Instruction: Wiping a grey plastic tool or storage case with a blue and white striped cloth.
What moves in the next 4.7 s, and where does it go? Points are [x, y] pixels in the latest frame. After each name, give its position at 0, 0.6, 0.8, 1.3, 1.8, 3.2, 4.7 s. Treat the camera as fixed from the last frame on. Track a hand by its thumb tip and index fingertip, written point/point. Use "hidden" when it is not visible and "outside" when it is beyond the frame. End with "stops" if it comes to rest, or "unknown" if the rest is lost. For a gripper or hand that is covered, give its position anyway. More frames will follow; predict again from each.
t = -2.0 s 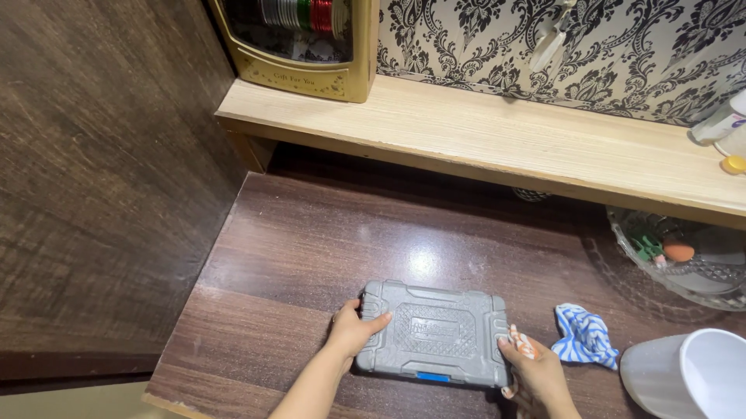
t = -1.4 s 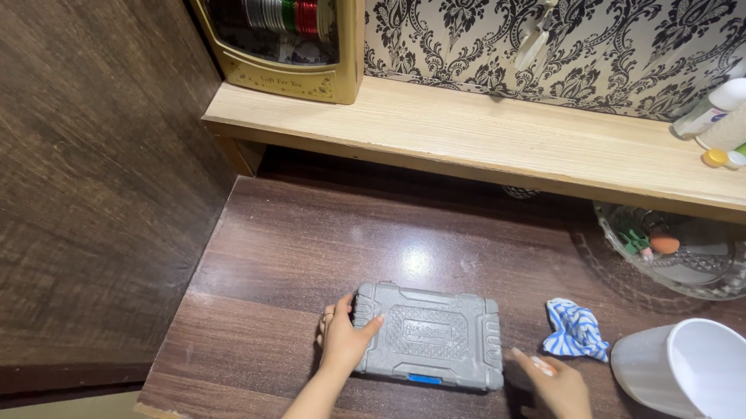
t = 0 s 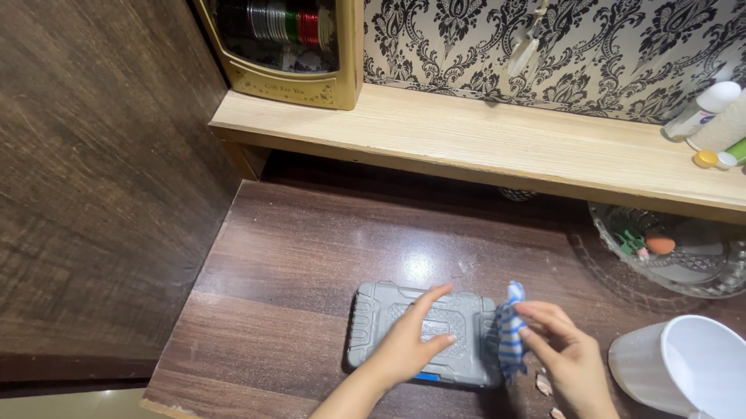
blue and white striped cloth: [511, 332] [477, 346] [456, 347] [454, 339] [443, 330] [453, 322] [464, 332]
left hand: [449, 338]/[450, 283] [450, 346]/[448, 286] [421, 329]/[424, 286] [371, 329]/[373, 300] [371, 334]/[364, 298] stops
right hand: [522, 337]/[515, 311] [523, 326]/[512, 311] [509, 331]/[503, 303] [423, 351]/[434, 314] [408, 336]/[433, 299] [434, 315]/[441, 285] [455, 338]/[472, 313]

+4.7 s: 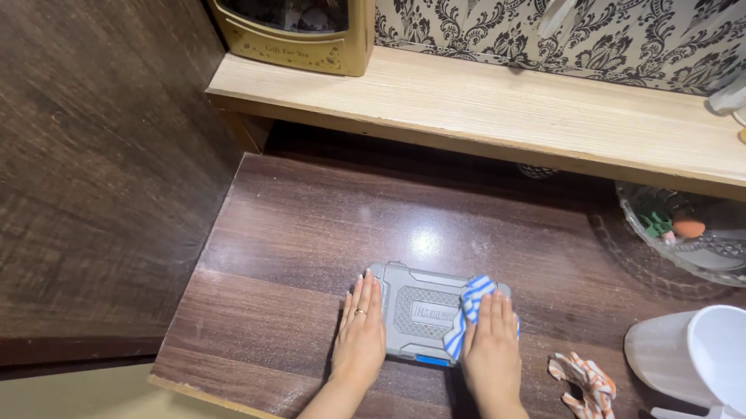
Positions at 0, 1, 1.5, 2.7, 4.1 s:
blue and white striped cloth: [480, 317] [485, 312] [459, 339] [419, 330] [396, 295]
left hand: [378, 315]/[374, 280] [378, 316]/[375, 280] [379, 315]/[376, 280] [378, 315]/[375, 281] [363, 322]/[361, 289]
right hand: [471, 322]/[490, 297] [469, 302]/[495, 277] [429, 353]/[438, 316] [388, 350]/[391, 310] [366, 281]/[387, 248]

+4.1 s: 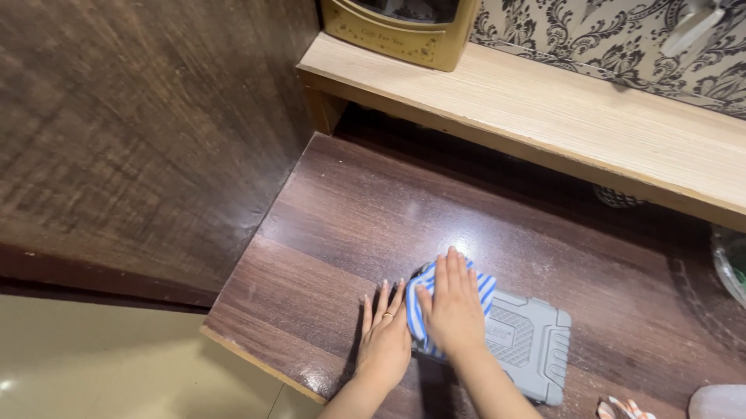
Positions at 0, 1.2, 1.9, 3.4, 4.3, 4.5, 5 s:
blue and white striped cloth: [446, 304] [445, 321] [441, 310] [432, 331] [505, 369] [482, 349] [460, 337]
left hand: [408, 324]/[410, 290] [409, 318]/[396, 286] [407, 319]/[390, 286] [408, 322]/[405, 288] [437, 336]/[431, 294] [437, 339]/[428, 292] [438, 334]/[425, 293]
right hand: [418, 283]/[443, 254] [418, 313]/[415, 278] [412, 313]/[417, 275] [404, 370]/[396, 336] [488, 349]/[515, 319] [466, 327]/[488, 292] [438, 322]/[442, 286]

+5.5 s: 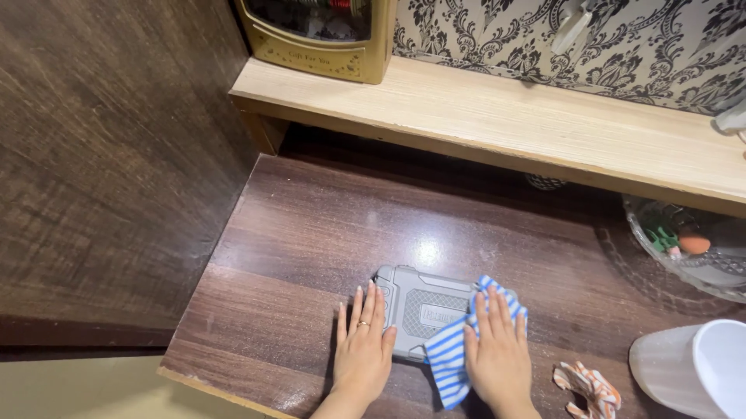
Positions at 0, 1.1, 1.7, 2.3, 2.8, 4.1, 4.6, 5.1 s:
grey plastic tool case: [444, 317] [449, 315] [457, 289] [458, 273] [461, 268] [468, 263] stops
blue and white striped cloth: [470, 340] [500, 361] [505, 316] [485, 283] [478, 268] [464, 264] [460, 261] [430, 251]
left hand: [392, 327]/[378, 290] [391, 356]/[381, 294] [412, 313]/[397, 261] [404, 287]/[403, 240] [400, 279]/[396, 229] [399, 277]/[397, 229] [395, 271]/[394, 228] [390, 260]/[394, 227]
right hand: [467, 328]/[483, 294] [529, 361]/[523, 347] [552, 308]/[539, 302] [512, 268]/[525, 258] [464, 252]/[478, 240] [471, 270]/[448, 241] [435, 263]/[442, 234] [386, 255]/[395, 221]

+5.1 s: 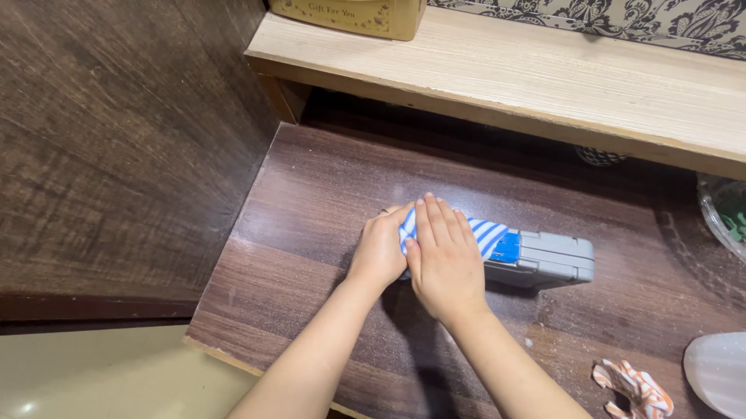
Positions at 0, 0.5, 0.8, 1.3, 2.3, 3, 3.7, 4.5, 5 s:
grey plastic tool case: [498, 248] [497, 247] [498, 248] [493, 248] [490, 250] [489, 251] [489, 292] [471, 311] [470, 315]
blue and white striped cloth: [458, 236] [490, 253] [508, 253] [520, 247] [532, 255] [571, 264] [570, 306] [538, 348] [571, 340]
left hand: [413, 243]/[419, 207] [418, 259]/[415, 208] [418, 260]/[416, 208] [418, 263]/[414, 209] [418, 259]/[418, 212] [424, 260]/[417, 204] [415, 249]/[415, 255] [395, 328]/[389, 279] [391, 327]/[387, 277]
right hand: [408, 238]/[419, 202] [480, 237]/[489, 213] [522, 237]/[533, 225] [563, 226]/[563, 242] [578, 243]/[574, 249] [595, 256]/[577, 263] [582, 281]/[563, 300] [558, 341]/[550, 341] [601, 361]/[613, 322]

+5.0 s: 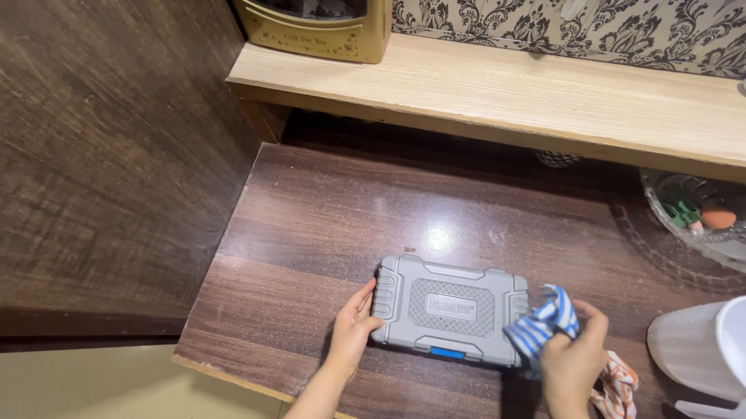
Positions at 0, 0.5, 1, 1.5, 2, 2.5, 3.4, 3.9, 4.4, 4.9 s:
blue and white striped cloth: [542, 325] [481, 293] [410, 282] [402, 300] [489, 303] [550, 299] [570, 307] stops
left hand: [378, 327]/[372, 281] [380, 322]/[369, 280] [378, 323]/[367, 278] [374, 325]/[371, 276] [371, 329]/[372, 279] [377, 305]/[363, 278] [389, 272]/[395, 283] [367, 266]/[383, 276] [364, 264]/[379, 275] [392, 297]/[389, 260]
right hand: [570, 343]/[578, 306] [478, 297]/[506, 269] [400, 289]/[423, 255] [399, 321]/[408, 284] [485, 322]/[493, 288] [556, 313]/[560, 290] [536, 295]/[524, 309] [560, 287]/[533, 297] [563, 283]/[525, 292] [542, 331]/[527, 316]

